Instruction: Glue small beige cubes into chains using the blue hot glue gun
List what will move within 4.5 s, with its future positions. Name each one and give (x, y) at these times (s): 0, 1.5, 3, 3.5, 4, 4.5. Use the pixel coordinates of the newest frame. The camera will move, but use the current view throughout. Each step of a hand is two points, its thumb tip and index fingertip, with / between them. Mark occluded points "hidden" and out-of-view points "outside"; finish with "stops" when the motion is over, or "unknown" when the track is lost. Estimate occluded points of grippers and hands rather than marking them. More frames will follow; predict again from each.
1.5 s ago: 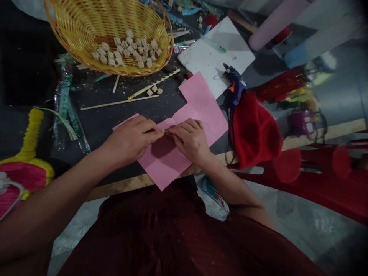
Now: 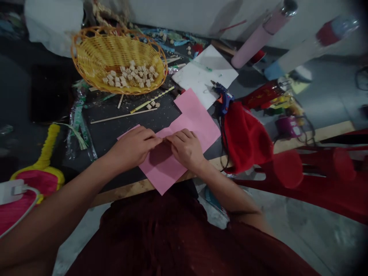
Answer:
right hand: (170, 142)/(167, 140) (154, 72)/(153, 75) (172, 146)/(170, 142) stops

